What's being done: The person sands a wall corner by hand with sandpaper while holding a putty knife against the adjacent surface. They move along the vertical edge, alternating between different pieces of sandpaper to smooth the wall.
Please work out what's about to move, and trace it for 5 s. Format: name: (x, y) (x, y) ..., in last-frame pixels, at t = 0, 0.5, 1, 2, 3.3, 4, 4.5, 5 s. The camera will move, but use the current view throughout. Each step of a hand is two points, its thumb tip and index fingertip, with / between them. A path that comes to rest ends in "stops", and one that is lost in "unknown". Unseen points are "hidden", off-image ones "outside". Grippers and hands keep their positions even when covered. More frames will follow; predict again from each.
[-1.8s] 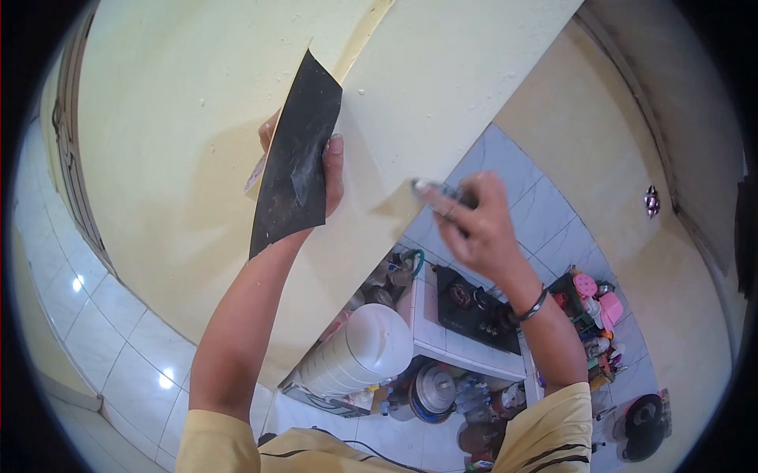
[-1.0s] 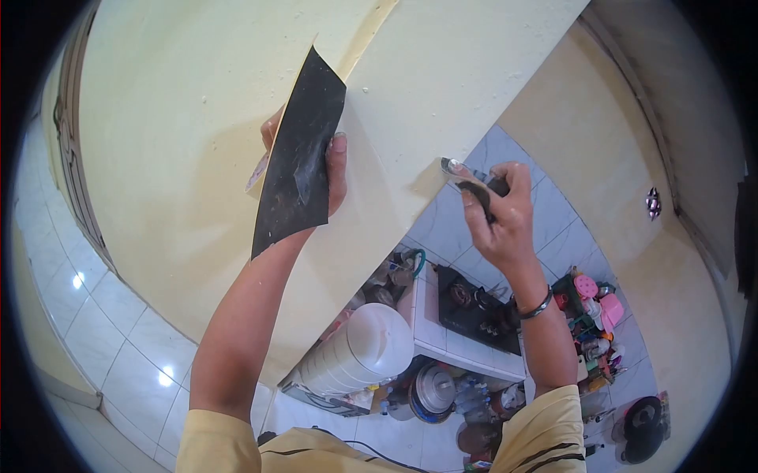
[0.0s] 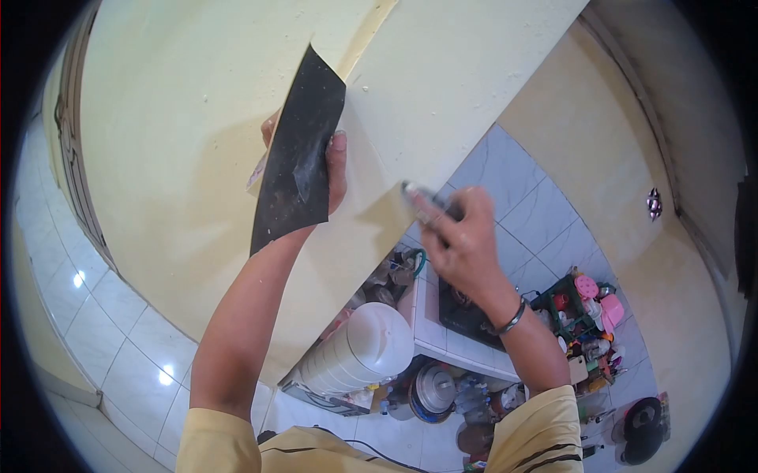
small folded sandpaper piece: (431, 200) (445, 187) (409, 230) (417, 240) (420, 215) (425, 231) (417, 221) (412, 237)
right hand: (429, 229)/(412, 194) (433, 223)/(420, 183) (417, 244)/(399, 212) (419, 260)/(400, 229) (416, 242)/(404, 208) (415, 250)/(408, 216) (411, 247)/(399, 212) (405, 257)/(395, 222)

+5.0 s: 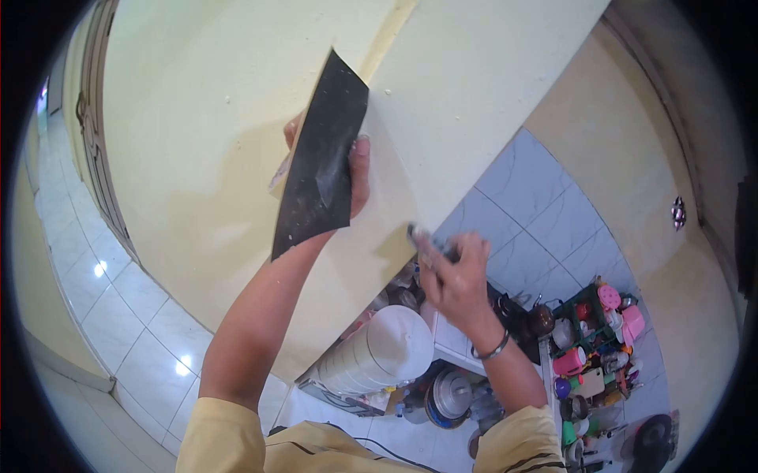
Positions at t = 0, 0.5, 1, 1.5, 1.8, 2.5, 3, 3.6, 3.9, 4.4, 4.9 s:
large black sandpaper sheet: (321, 156) (321, 157) (321, 157) (318, 155) (319, 159) (312, 158) (309, 156) (311, 156) (300, 150) (280, 139) (274, 139)
small folded sandpaper piece: (435, 244) (437, 241) (437, 245) (446, 209) (449, 216) (471, 194) (495, 170) (500, 175) (487, 217) (390, 381) (362, 348)
left hand: (365, 134)/(352, 111) (365, 139)/(351, 118) (362, 135)/(351, 120) (365, 144)/(350, 130) (363, 143)/(345, 129) (359, 143)/(348, 138) (358, 142)/(346, 132) (359, 147)/(350, 137) (354, 139)/(345, 120) (356, 131)/(348, 114) (346, 128)/(331, 106)
right hand: (427, 263)/(418, 227) (426, 266)/(418, 230) (421, 260)/(418, 227) (427, 237)/(432, 199) (433, 239)/(438, 200) (452, 215)/(460, 173) (470, 199)/(482, 156) (481, 196)/(492, 157) (476, 250)/(477, 217) (433, 373)/(438, 362) (424, 363)/(423, 349)

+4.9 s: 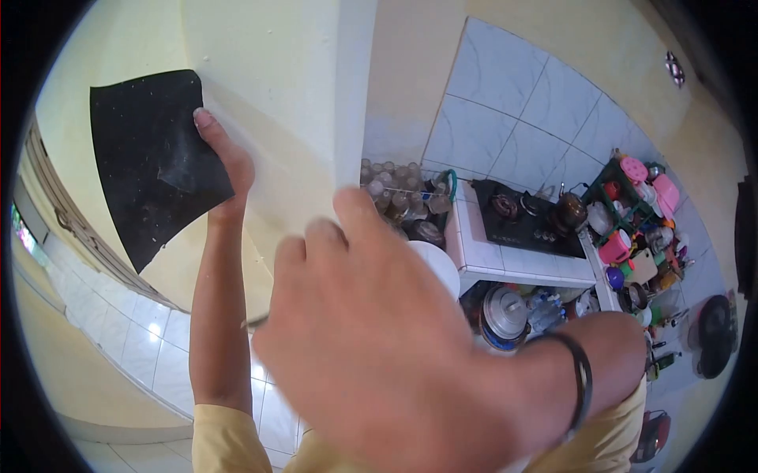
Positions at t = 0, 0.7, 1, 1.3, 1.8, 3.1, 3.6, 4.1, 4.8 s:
large black sandpaper sheet: (156, 160) (189, 156) (190, 153) (188, 149) (175, 129) (149, 46) (158, 42) (150, 43) (141, 47)
small folded sandpaper piece: (255, 322) outside (349, 229) (407, 244) (427, 218) hidden hidden hidden hidden
left hand: (206, 110)/(194, 99) (219, 115)/(206, 103) (220, 115)/(205, 103) (222, 113)/(208, 101) (203, 96)/(192, 87) (169, 15)/(173, 16) (174, 17)/(166, 21) (167, 17)/(175, 22) (163, 15)/(167, 15)
right hand: (340, 322)/(343, 303) (374, 27)/(306, 18) (382, 248)/(342, 246) (425, 275)/(395, 269) (437, 246)/(413, 223) unknown

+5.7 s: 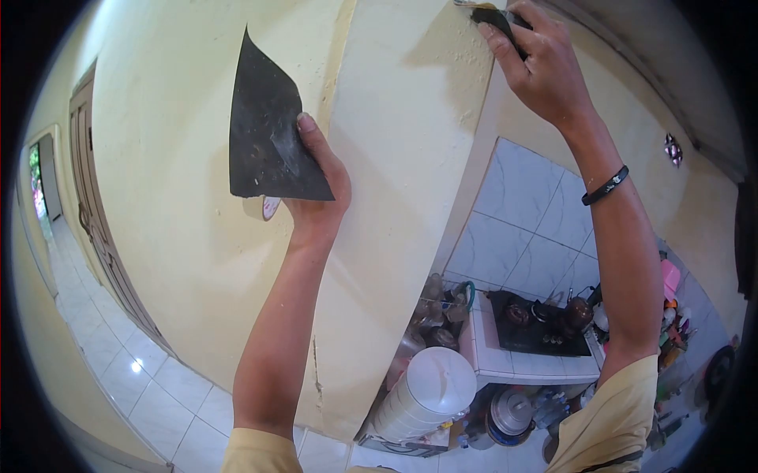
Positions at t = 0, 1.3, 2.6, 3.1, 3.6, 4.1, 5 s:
large black sandpaper sheet: (269, 130) (284, 139) (285, 134) (285, 132) (371, 143) (337, 153) (328, 152)
small folded sandpaper piece: (493, 17) (503, 35) (497, 44) (489, 14) (484, 6) (491, 30) (492, 39)
masking tape roll: (263, 207) (268, 209) (271, 201) (273, 200) (293, 169) (290, 169) (282, 172)
left hand: (310, 117)/(305, 114) (312, 120)/(303, 115) (311, 122)/(307, 123) (317, 123)/(310, 121) (358, 133)/(339, 105) (358, 131)/(347, 119) (349, 128)/(334, 110)
right hand: (495, 40)/(486, 28) (498, 51)/(503, 49) (483, 50)/(491, 44) (478, 32)/(485, 18) (473, 27)/(481, 9) (479, 38)/(485, 22) (478, 46)/(487, 33)

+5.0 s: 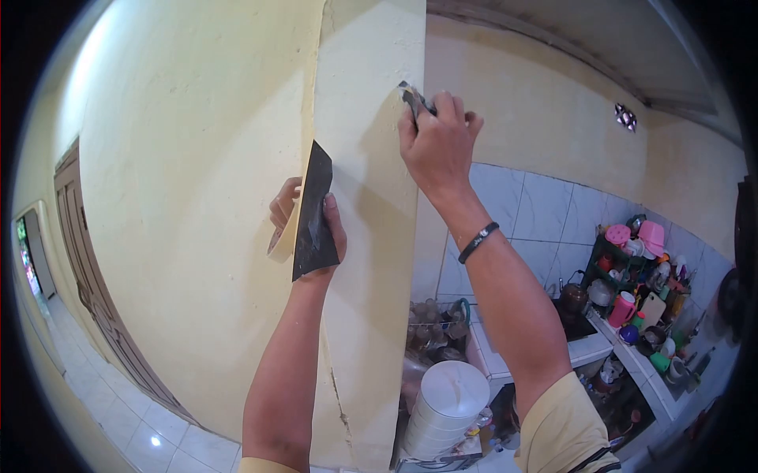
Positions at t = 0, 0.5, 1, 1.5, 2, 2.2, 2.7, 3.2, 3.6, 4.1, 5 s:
small folded sandpaper piece: (416, 101) (416, 79) (414, 89) (420, 113) (412, 94) (416, 83) (415, 97) (413, 80) (408, 77) (407, 68) (399, 94)
right hand: (406, 110)/(412, 95) (405, 97)/(412, 83) (402, 102)/(409, 98) (405, 117)/(411, 108) (406, 107)/(411, 90) (408, 100)/(413, 83) (408, 113)/(412, 90) (409, 96)/(412, 79) (402, 95)/(406, 76) (404, 85)/(405, 71) (391, 104)/(390, 86)

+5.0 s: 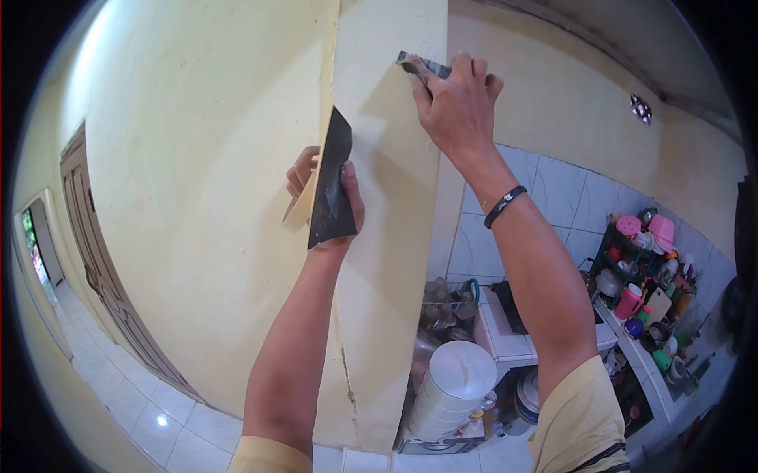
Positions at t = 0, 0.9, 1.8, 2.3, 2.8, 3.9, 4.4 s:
small folded sandpaper piece: (422, 66) (431, 42) (437, 99) (435, 119) (414, 92) (443, 144) (426, 147)
right hand: (413, 76)/(412, 58) (428, 66)/(427, 49) (427, 113)/(428, 92) (427, 131)/(427, 110) (409, 114)/(410, 93) (432, 158)/(433, 135) (421, 176)/(417, 149)

